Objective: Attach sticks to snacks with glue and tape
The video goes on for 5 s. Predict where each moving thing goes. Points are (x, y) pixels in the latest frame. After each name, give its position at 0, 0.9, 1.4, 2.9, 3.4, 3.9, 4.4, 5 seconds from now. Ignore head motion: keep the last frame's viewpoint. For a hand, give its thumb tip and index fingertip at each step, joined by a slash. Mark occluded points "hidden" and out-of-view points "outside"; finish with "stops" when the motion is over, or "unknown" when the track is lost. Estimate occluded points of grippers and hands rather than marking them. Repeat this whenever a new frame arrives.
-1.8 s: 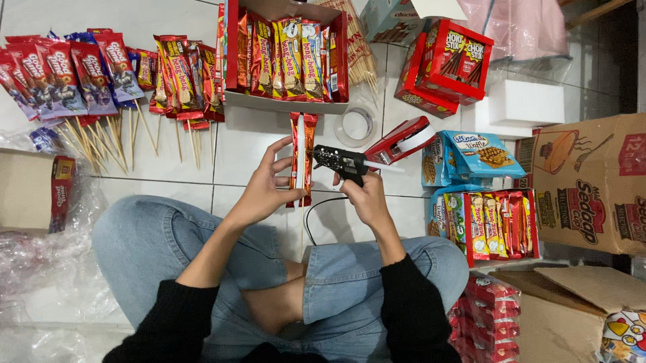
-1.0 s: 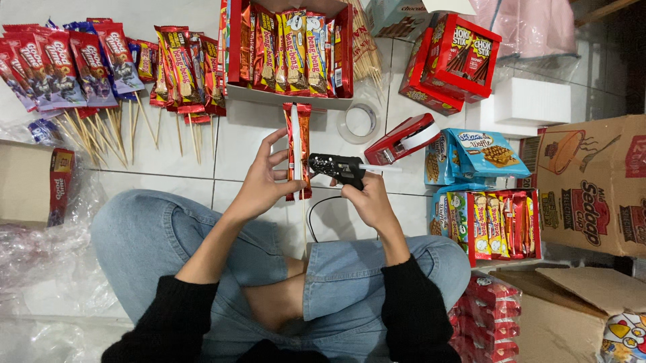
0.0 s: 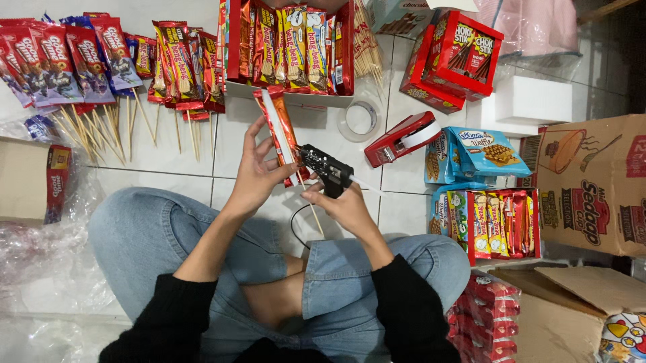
red and yellow wrapped snack bar: (281, 135) (277, 134) (276, 132) (275, 131) (276, 128) (271, 125) stops
black hot glue gun: (327, 168) (330, 167) (327, 169) (338, 192) stops
bamboo skewer: (310, 202) (296, 169) (296, 171) (295, 168) (297, 181) (297, 179) stops
left hand: (296, 168)/(264, 117) (296, 174)/(259, 118) (295, 174)/(257, 116) (294, 172)/(253, 115) (299, 171)/(255, 113) (295, 171)/(250, 113) (269, 149)/(251, 113) (265, 142)/(252, 112)
right hand: (306, 194)/(311, 178) (315, 180)/(315, 179) (315, 182)/(318, 180) (311, 187)/(309, 183) (302, 199)/(298, 198) (303, 200)/(302, 197) (305, 199)/(305, 200) (299, 204)/(301, 206)

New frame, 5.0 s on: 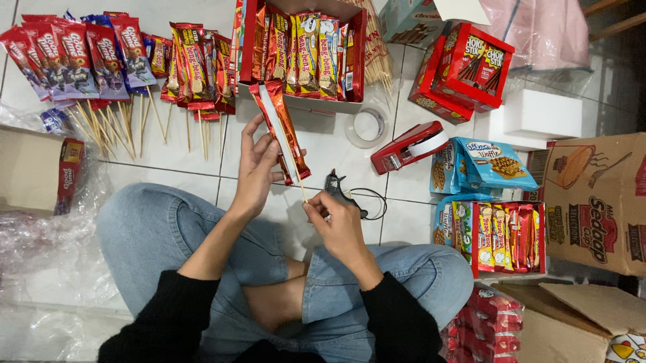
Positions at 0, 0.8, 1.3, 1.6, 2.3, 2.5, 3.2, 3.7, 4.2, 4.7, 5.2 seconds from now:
red and yellow wrapped snack bar: (280, 132) (275, 137) (273, 143) (286, 159) (287, 162) (286, 162) (295, 156) (309, 170) (302, 160) stops
bamboo skewer: (300, 182) (293, 190) (298, 201) (303, 201) hidden hidden hidden (298, 236) stops
left hand: (276, 143)/(264, 114) (268, 145)/(255, 122) (279, 150)/(268, 139) (280, 164)/(270, 152) (292, 162)/(276, 141) (298, 165)/(285, 147) (304, 172)/(294, 150) (308, 185)/(295, 146) (305, 173)/(288, 147) (307, 173)/(292, 148) (309, 176)/(300, 145)
right hand: (305, 206)/(307, 208) (301, 210)/(304, 216) (298, 217)/(309, 215) (300, 207)/(324, 186) (304, 198)/(323, 189) (307, 190)/(316, 184) (308, 192)/(313, 189) (398, 161)/(394, 166) (401, 161)/(400, 164) (392, 163)/(388, 165) (376, 169)/(380, 171)

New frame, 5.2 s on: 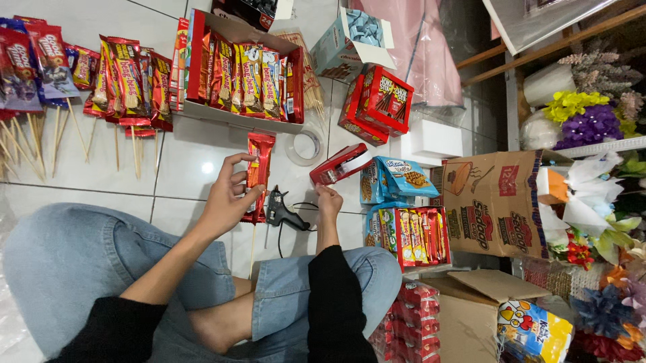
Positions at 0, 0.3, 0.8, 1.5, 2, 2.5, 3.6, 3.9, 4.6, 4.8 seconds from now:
red and yellow wrapped snack bar: (257, 175) (265, 186) (271, 194) (272, 196) (273, 189) stops
bamboo skewer: (252, 245) (244, 256) (235, 263) (231, 265) (238, 257) (240, 258) (244, 258) stops
left hand: (261, 189)/(252, 160) (268, 198)/(253, 165) (272, 209)/(264, 173) (272, 212)/(266, 173) (271, 202)/(263, 185) (270, 200)/(268, 195) (271, 201)/(269, 195) (276, 200)/(277, 188) (273, 209)/(277, 181) (272, 211)/(277, 183)
right hand: (316, 185)/(319, 187) (302, 180)/(303, 175) (279, 185)/(279, 182) (288, 180)/(329, 140) (350, 177)/(362, 182) (336, 173)/(336, 175) (324, 175)/(319, 177) (321, 178)/(318, 184) (289, 192)/(288, 183) (280, 200)/(279, 187)

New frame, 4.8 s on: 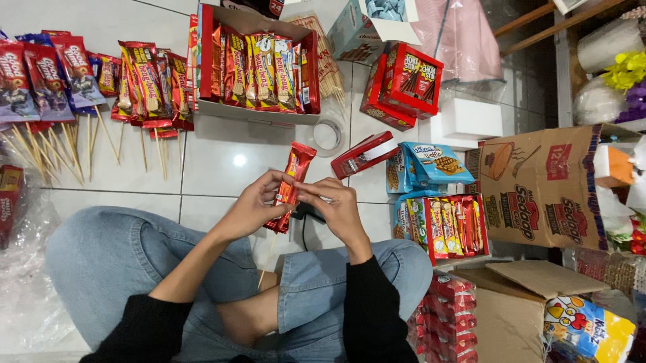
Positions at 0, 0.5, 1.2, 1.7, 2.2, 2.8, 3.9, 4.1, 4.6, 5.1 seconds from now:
red and yellow wrapped snack bar: (290, 186) (294, 187) (292, 186) (309, 173) (302, 164) (298, 164) (298, 164) (302, 171) (304, 176) (307, 175)
bamboo skewer: (268, 257) (266, 255) (267, 259) (267, 236) (266, 236) (269, 233) (271, 233) (271, 236) (268, 243) (270, 244)
left hand: (290, 208)/(295, 179) (292, 212)/(296, 182) (292, 210)/(292, 175) (294, 204)/(295, 178) (294, 207)/(287, 164) (295, 210)/(293, 173) (296, 211)/(294, 172) (297, 215)/(298, 177) (297, 218)/(301, 181) (298, 218)/(302, 180)
right hand: (297, 197)/(294, 184) (295, 202)/(308, 156) (293, 202)/(334, 164) (309, 183)/(338, 166) (355, 175)/(368, 176) (360, 166)/(357, 166) (324, 168)/(325, 166) (300, 199)/(300, 197) (297, 199)/(295, 196) (297, 200)/(337, 146)

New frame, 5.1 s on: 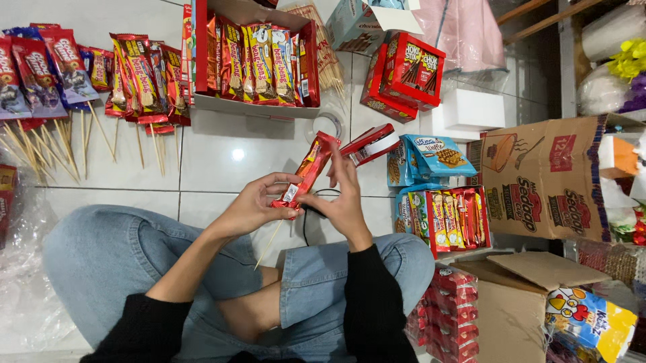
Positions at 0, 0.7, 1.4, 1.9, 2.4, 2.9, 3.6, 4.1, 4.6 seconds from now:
red and yellow wrapped snack bar: (307, 171) (306, 171) (102, 35) (98, 73) (98, 83) stops
bamboo skewer: (270, 241) (266, 242) hidden hidden (103, 150) stops
red and yellow wrapped snack bar: hidden hidden hidden hidden (262, 60) (261, 60) (271, 175) (270, 178) (278, 190)
left hand: (298, 215)/(302, 176) (298, 215)/(301, 175) (129, 86)/(89, 55) (130, 113)/(123, 91) (147, 103)/(141, 66) (208, 151)/(199, 115) (268, 177)/(258, 152) (269, 175)/(265, 157) (270, 184)/(272, 168)
right hand: (297, 197)/(337, 141) (300, 187)/(348, 149) (316, 172)/(326, 174) (311, 171)/(320, 173) (256, 93)/(273, 83) (265, 98)/(273, 106) (277, 201)/(287, 178) (279, 196)/(281, 191) (280, 207)/(273, 175)

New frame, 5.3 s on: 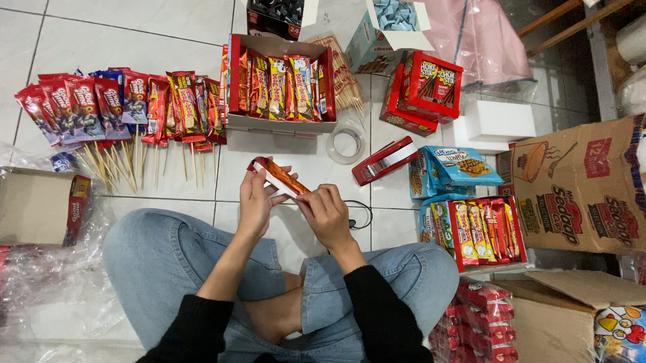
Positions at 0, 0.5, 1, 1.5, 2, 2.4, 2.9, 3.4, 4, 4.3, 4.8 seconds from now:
red and yellow wrapped snack bar: (284, 180) (274, 187) (263, 192) (255, 205) (281, 179) (286, 182) (284, 170) (285, 174) (287, 174) (293, 173) (289, 168)
bamboo skewer: hidden hidden hidden hidden hidden (362, 115) (384, 141) (312, 234) (302, 220) (304, 219) (299, 214)
left hand: (263, 170)/(271, 163) (249, 170)/(254, 180) (237, 168)/(240, 182) (234, 171)/(234, 182) (291, 183)/(254, 157) (293, 185)/(282, 167) (300, 193)/(273, 150) (304, 201)/(279, 152) (302, 204)/(273, 152) (301, 200)/(287, 159) (299, 202)/(281, 156)
right hand: (296, 196)/(301, 197) (296, 211)/(302, 211) (295, 216)/(294, 204) (290, 231)/(292, 228) (344, 147)/(342, 147) (372, 129)/(370, 130) (393, 165)/(401, 174) (317, 265)/(313, 260) (311, 259)/(306, 258) (308, 257)/(301, 255) (302, 254)/(296, 250)

